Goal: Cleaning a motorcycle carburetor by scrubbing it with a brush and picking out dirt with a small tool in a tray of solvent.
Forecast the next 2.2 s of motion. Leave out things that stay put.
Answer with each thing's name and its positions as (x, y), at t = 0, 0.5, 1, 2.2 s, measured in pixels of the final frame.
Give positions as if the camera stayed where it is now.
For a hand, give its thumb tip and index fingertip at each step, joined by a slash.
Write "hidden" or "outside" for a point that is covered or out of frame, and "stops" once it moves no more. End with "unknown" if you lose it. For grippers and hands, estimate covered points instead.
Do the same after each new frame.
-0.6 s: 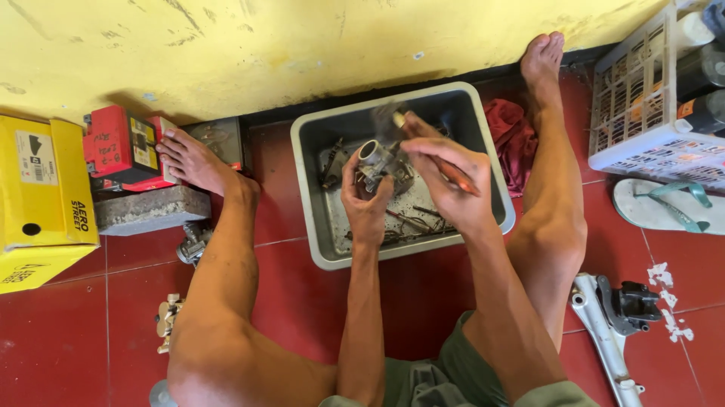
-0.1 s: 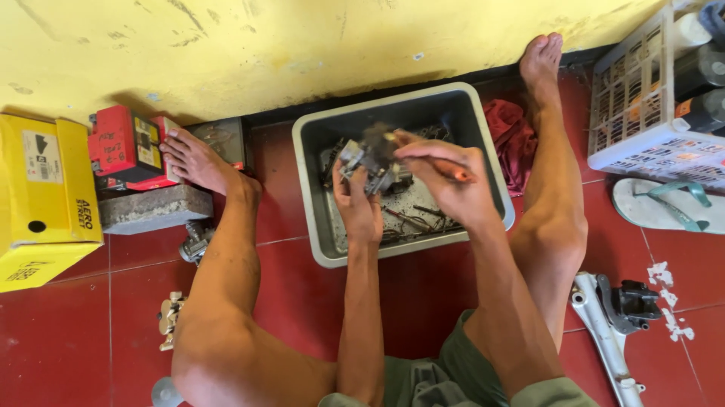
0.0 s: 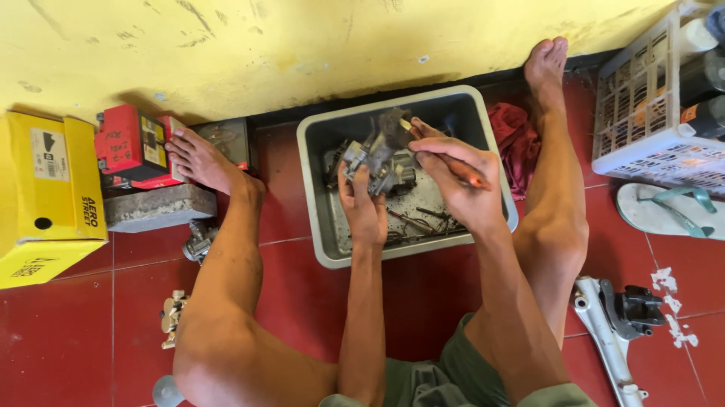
silver metal carburetor body: (367, 164) (355, 160) (352, 164) (355, 174)
orange-handled cleaning brush: (435, 149) (431, 154) (421, 167) (405, 163)
left hand: (363, 165)/(344, 157) (340, 167)/(330, 154) (344, 166)/(330, 155) (337, 172)/(357, 159)
right hand: (415, 154)/(407, 147) (417, 161)/(404, 156) (397, 171)/(387, 167) (395, 175)/(388, 175)

